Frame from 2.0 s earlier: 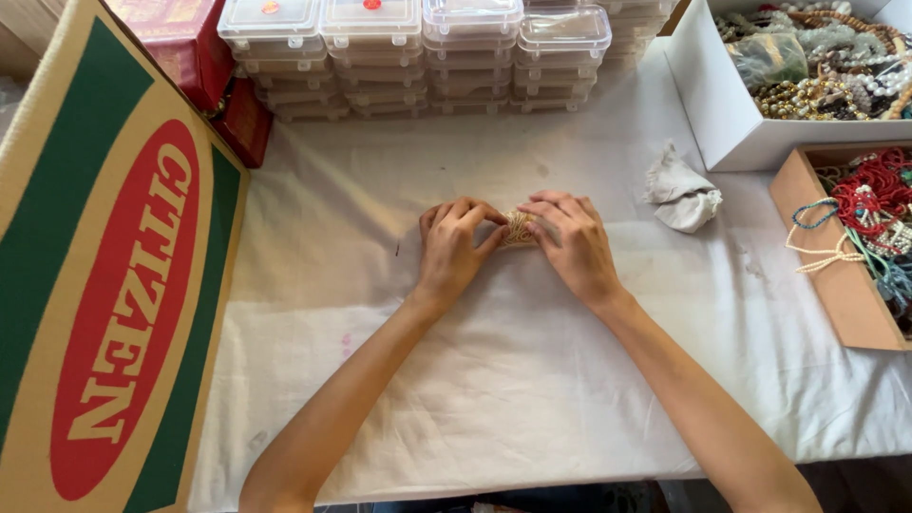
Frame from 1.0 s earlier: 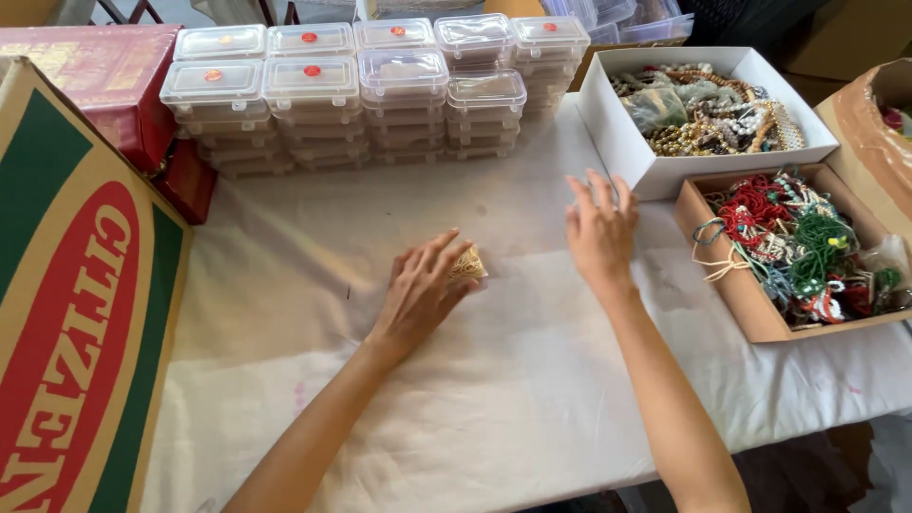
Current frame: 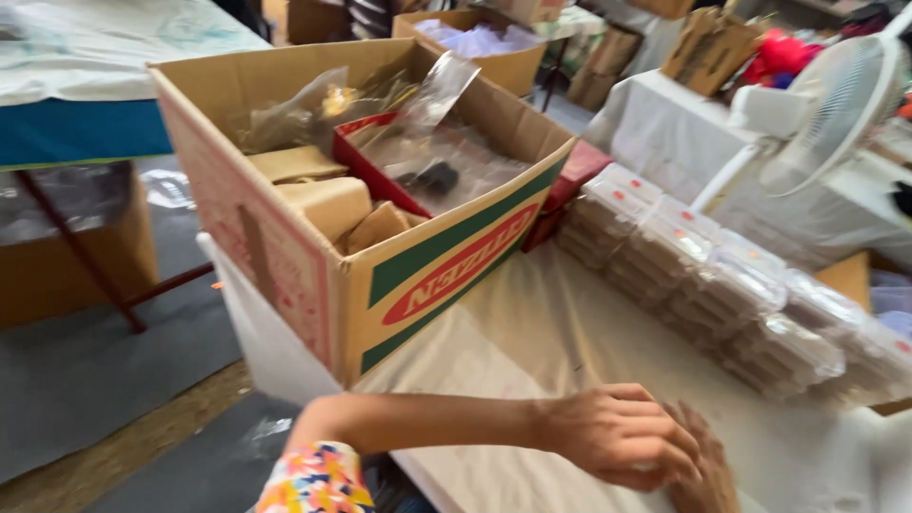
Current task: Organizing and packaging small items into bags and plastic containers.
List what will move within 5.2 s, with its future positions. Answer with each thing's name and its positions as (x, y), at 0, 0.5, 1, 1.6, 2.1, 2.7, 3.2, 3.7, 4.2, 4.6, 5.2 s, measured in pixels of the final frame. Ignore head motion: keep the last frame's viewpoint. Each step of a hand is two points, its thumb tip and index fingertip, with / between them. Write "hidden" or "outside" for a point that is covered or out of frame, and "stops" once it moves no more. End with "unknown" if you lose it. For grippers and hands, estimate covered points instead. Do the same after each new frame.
small bagged gold bead jewelry: (728, 444) (722, 427) (720, 427) (731, 435) (742, 443) (784, 437) (754, 435) (719, 446) (732, 446) hidden hidden
beige drawstring pouch: (325, 204) (325, 204) (362, 133) (748, 409) (681, 356) (668, 352) (695, 379) (699, 382) (696, 382) (711, 397) (733, 415)
left hand: (669, 475)/(684, 462) (382, 188)/(385, 173) (370, 113)/(350, 105) (750, 400)/(781, 368) (712, 437)/(720, 408) (692, 395)/(706, 377) (721, 428)/(734, 384) (720, 417)/(724, 375) (718, 431)/(734, 409) (720, 441)/(730, 434) (735, 472)/(740, 437)
right hand: (659, 454)/(660, 417) (712, 442)/(733, 406) (708, 442)/(730, 403) (743, 441)/(746, 434) (750, 477)/(769, 442) (788, 455)/(787, 438) (767, 453)/(767, 435) (724, 462)/(725, 446) (736, 454)/(754, 433) (728, 457)/(758, 427) (752, 454)/(783, 429)

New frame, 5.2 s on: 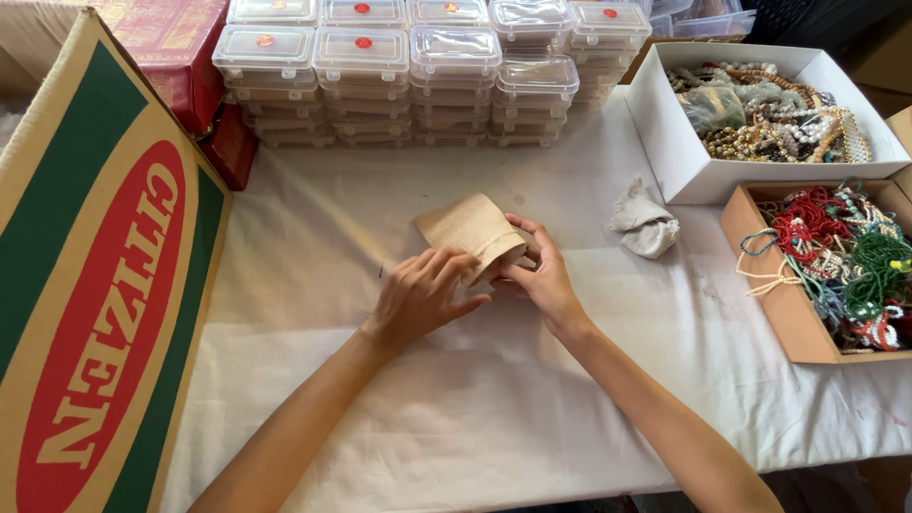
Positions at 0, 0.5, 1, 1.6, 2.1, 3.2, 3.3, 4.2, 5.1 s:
left hand: (486, 294)/(471, 265) (464, 272)/(466, 264) (472, 281)/(471, 266) (465, 283)/(473, 277) (472, 288)/(470, 269) (468, 274)/(464, 262) (471, 279)/(467, 270) (473, 290)/(472, 279) (464, 276)/(466, 246)
right hand: (495, 261)/(507, 219) (500, 268)/(500, 226) (497, 266)/(496, 248) (506, 265)/(502, 250) (500, 278)/(490, 251) (465, 303)/(476, 266) (471, 299)/(479, 272) (469, 306)/(496, 270) (479, 284)/(490, 268)

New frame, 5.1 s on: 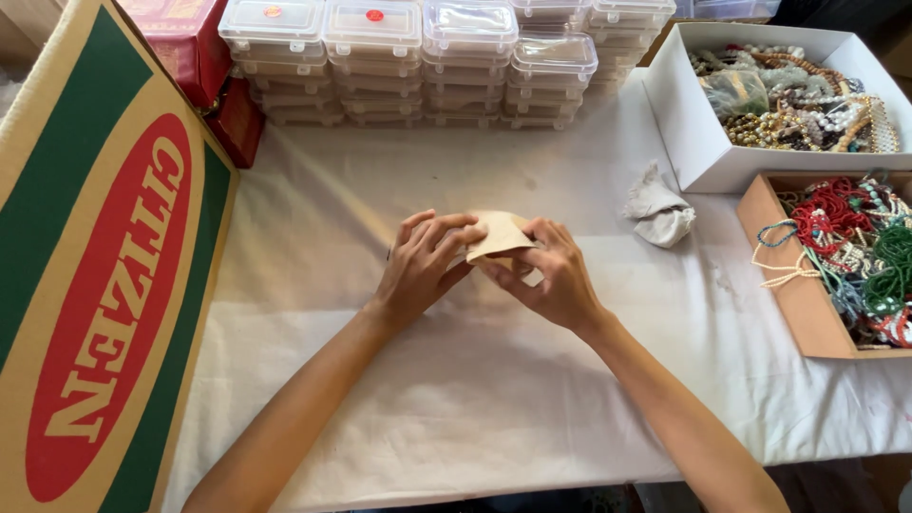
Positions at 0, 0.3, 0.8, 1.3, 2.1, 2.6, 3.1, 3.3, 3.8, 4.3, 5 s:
beige drawstring pouch: (496, 235) (495, 230) (499, 264) (499, 230) (508, 232) (532, 248) (508, 222) (510, 228) (508, 241) (510, 249) (515, 243)
left hand: (476, 261)/(480, 231) (468, 244)/(457, 238) (476, 267)/(474, 234) (489, 231)/(481, 218) (486, 239)/(490, 225) (508, 274)/(516, 232) (503, 247)/(495, 230) (500, 242)/(497, 232) (487, 236)/(494, 224) (481, 237)/(495, 237) (494, 240)/(499, 226)
right hand: (491, 270)/(503, 254) (520, 271)/(539, 208) (509, 257)/(504, 239) (522, 228)/(515, 223) (520, 244)/(518, 231) (544, 225)/(532, 226) (546, 220)/(526, 215) (530, 227)/(526, 219) (527, 238)/(522, 224) (536, 242)/(525, 238) (539, 230)/(528, 234)

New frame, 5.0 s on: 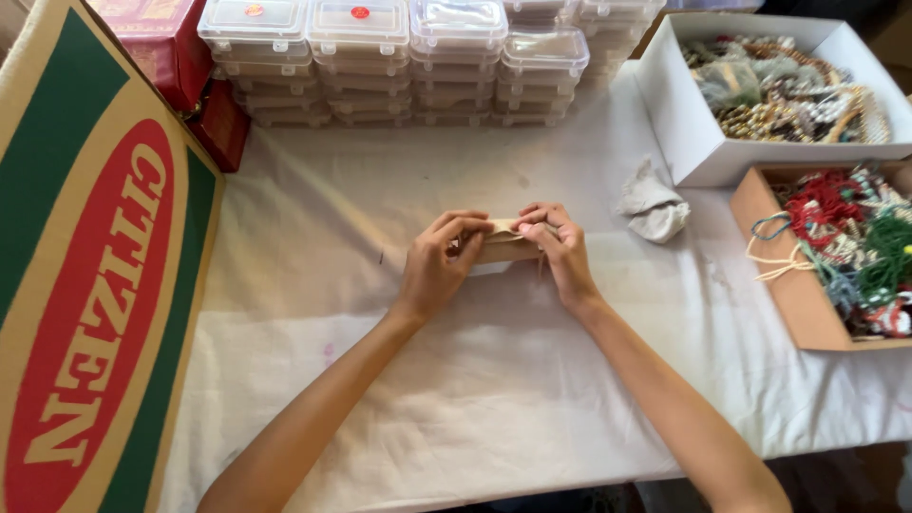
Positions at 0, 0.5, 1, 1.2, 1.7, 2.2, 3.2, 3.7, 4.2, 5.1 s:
beige drawstring pouch: (504, 241) (503, 232) (498, 235) (496, 239) (500, 240) (486, 235) (491, 236) (494, 247) stops
left hand: (483, 239)/(487, 225) (488, 238)/(481, 224) (483, 237)/(461, 208) (482, 235)/(453, 203) (482, 246)/(481, 236) (474, 240)/(473, 220) (479, 257)/(478, 216) (477, 238)/(468, 218) (479, 243)/(481, 231) (483, 245)/(471, 223)
right hand: (527, 228)/(516, 232) (539, 212)/(518, 216) (530, 217)/(535, 222) (527, 222)/(534, 216) (525, 230)/(509, 220) (496, 251)/(495, 216) (499, 258)/(496, 216) (516, 223)/(515, 209) (510, 233)/(508, 222) (512, 230)/(518, 205)

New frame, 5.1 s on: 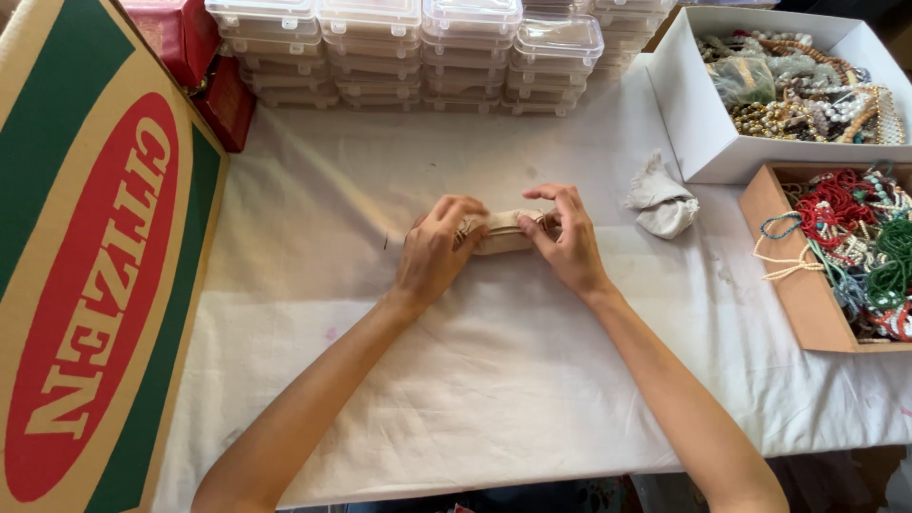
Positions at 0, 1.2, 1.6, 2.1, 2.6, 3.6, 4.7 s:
right hand: (520, 219)/(527, 193) (519, 220)/(527, 204) (515, 234)/(515, 199) (518, 221)/(532, 207) (529, 220)/(542, 225) (573, 203)/(567, 183) outside/(717, 502)

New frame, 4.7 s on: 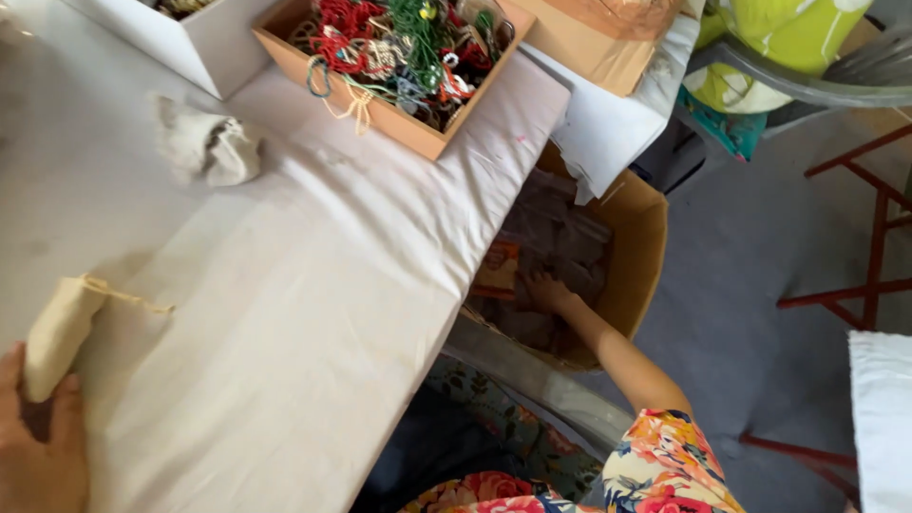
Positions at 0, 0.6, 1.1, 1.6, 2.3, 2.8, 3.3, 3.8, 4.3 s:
right hand: (514, 311)/(515, 266) (523, 303)/(520, 281) (502, 301)/(514, 251) (548, 293)/(544, 239) (540, 220)/(522, 174) (531, 196)/(519, 161) outside outside outside

